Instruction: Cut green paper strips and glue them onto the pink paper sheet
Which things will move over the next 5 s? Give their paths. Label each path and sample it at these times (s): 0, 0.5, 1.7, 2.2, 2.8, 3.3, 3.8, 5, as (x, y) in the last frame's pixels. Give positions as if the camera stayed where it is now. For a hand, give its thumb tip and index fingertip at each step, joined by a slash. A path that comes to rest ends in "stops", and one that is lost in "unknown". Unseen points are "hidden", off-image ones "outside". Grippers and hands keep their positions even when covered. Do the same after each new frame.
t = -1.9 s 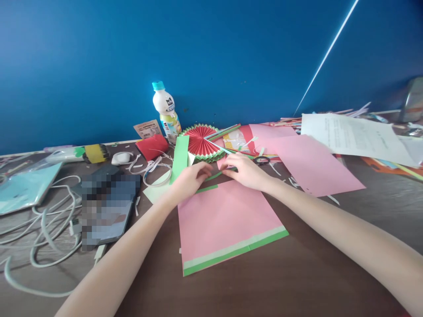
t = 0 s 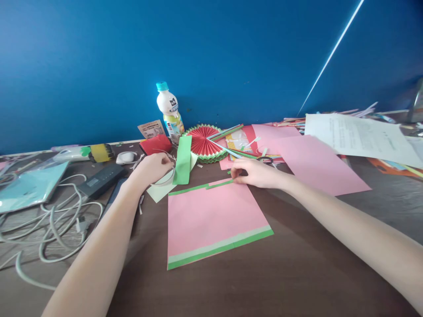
thin roll of double-sided tape: (163, 171) (164, 171) (206, 177) (203, 179) (199, 173) (198, 173) (198, 172) (196, 169)
black-handled scissors: (264, 163) (264, 163) (264, 163) (264, 163) (259, 175) (262, 172) (259, 160) (262, 172)
left hand: (173, 164)/(170, 167) (167, 170)/(165, 174) (216, 177)/(222, 162) (210, 168)/(215, 166) (206, 162)/(206, 154) (205, 161)/(205, 152) (204, 162)/(204, 153) (212, 168)/(219, 162)
right hand: (237, 180)/(235, 180) (237, 181)/(238, 181) (233, 157)/(233, 159) (240, 148)/(241, 150) (268, 180)/(259, 170) (270, 174)/(259, 165) (270, 166)/(259, 163) (265, 181)/(252, 178)

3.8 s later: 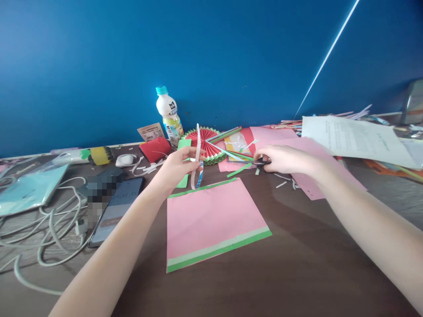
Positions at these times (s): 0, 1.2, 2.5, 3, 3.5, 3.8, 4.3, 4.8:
black-handled scissors: (257, 162) (260, 174) (249, 172) (251, 172) (253, 172) (256, 172) stops
left hand: (203, 164)/(203, 155) (211, 170)/(217, 165) (213, 173)/(224, 167) (213, 174)/(224, 168) (214, 176)/(223, 167) (213, 174)/(212, 172) stops
right hand: (268, 168)/(257, 165) (263, 183)/(250, 180) (262, 182)/(245, 176) unknown

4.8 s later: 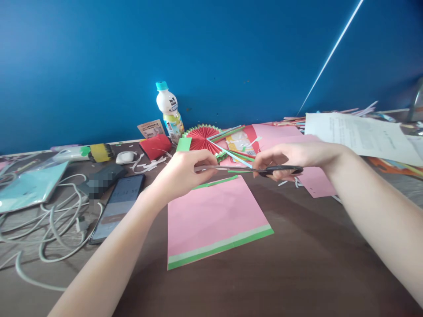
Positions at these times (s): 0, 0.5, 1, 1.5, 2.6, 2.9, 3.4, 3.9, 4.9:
thin roll of double-sided tape: (200, 170) (200, 170) (203, 172) (203, 172) (201, 172) (200, 171) (194, 174) (206, 189) (214, 204)
black-handled scissors: (260, 170) (261, 169) (261, 170) (261, 171) (264, 170) (265, 170) (282, 171) (274, 179) (261, 195)
left hand: (213, 170)/(214, 170) (212, 171)/(213, 171) (218, 174)/(219, 172) (215, 172)/(219, 171) (215, 173)/(221, 171) (214, 172)/(221, 171) (202, 171)/(204, 164) (208, 185)/(214, 186) (219, 202)/(225, 204)
right hand: (270, 179)/(255, 177) (271, 178)/(255, 175) (272, 180)/(252, 175) (271, 180)/(257, 177) (273, 181)/(256, 176) (274, 180)/(256, 175) (286, 178)/(272, 178) (282, 189)/(264, 186) (278, 209)/(254, 203)

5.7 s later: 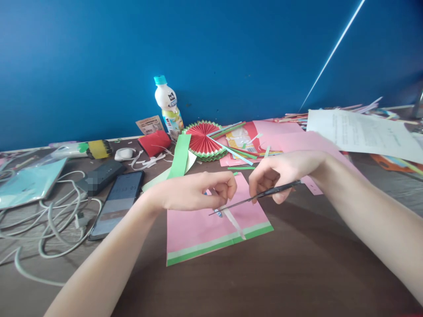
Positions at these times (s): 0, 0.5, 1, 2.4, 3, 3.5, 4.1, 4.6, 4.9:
thin roll of double-sided tape: (215, 203) (215, 204) (215, 204) (166, 148) (160, 161) (159, 175) stops
black-handled scissors: (258, 195) (258, 196) (259, 197) (271, 174) (270, 175) (257, 161) (259, 144) (263, 170) (263, 170)
short piece of white tape: hidden hidden hidden (238, 185) (235, 186) (220, 167) (216, 169) (216, 167) (220, 170)
left hand: (223, 203)/(228, 204) (224, 204)/(229, 205) (222, 205)/(228, 206) (173, 150)/(177, 132) (166, 164)/(170, 143) (218, 176)/(220, 176) (216, 175)/(214, 180) (216, 172)/(213, 177) (213, 176)/(214, 181)
right hand: (275, 208)/(252, 203) (277, 209)/(253, 205) (278, 210)/(254, 206) (283, 179)/(262, 180) (280, 181)/(262, 180) (262, 169)/(249, 166) (262, 151)/(256, 146) (257, 160)/(249, 156) (223, 161)/(224, 166)

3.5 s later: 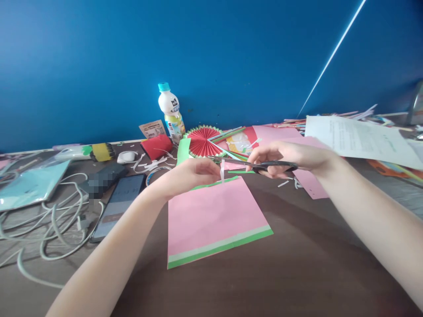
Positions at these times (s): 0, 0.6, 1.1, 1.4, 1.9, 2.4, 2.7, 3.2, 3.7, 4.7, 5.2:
black-handled scissors: (258, 166) (259, 149) (263, 174) stops
short piece of white tape: (222, 171) (217, 172) (218, 171) (222, 173) (223, 172) (222, 177) (223, 179) stops
right hand: (262, 173)/(250, 170) (262, 155)/(256, 151) (257, 164)/(250, 160) (224, 164)/(225, 170) (228, 167)/(233, 172) (227, 171)/(234, 176) (229, 172)/(236, 177) (229, 176)/(236, 179) stops

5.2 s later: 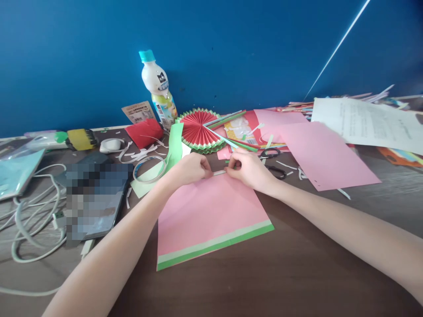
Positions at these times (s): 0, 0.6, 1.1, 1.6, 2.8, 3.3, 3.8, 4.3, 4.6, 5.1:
thin green paper strip: (219, 173) (219, 173) (219, 173) (219, 173) (221, 169) (222, 168) (220, 167) (220, 165) (218, 165) (220, 161)
short piece of white tape: (219, 172) (218, 173) (215, 173) (218, 172) (219, 170) (222, 168) (221, 167) (220, 164) (218, 164) (219, 160)
left hand: (210, 175)/(209, 176) (210, 175)/(206, 175) (202, 178)/(205, 175) (209, 174)/(208, 174) (203, 174)/(210, 176) (212, 171)/(213, 171) (216, 168)/(216, 174) (212, 164)/(213, 171) (209, 161)/(209, 159) (218, 168)/(219, 169)
right hand: (227, 169)/(233, 171) (227, 169)/(233, 171) (227, 169)/(233, 171) (226, 168)/(233, 171) (239, 159)/(232, 160) (229, 167)/(228, 166) (226, 165)/(223, 165) (227, 162)/(227, 171) (226, 165)/(227, 172) (224, 168)/(223, 172)

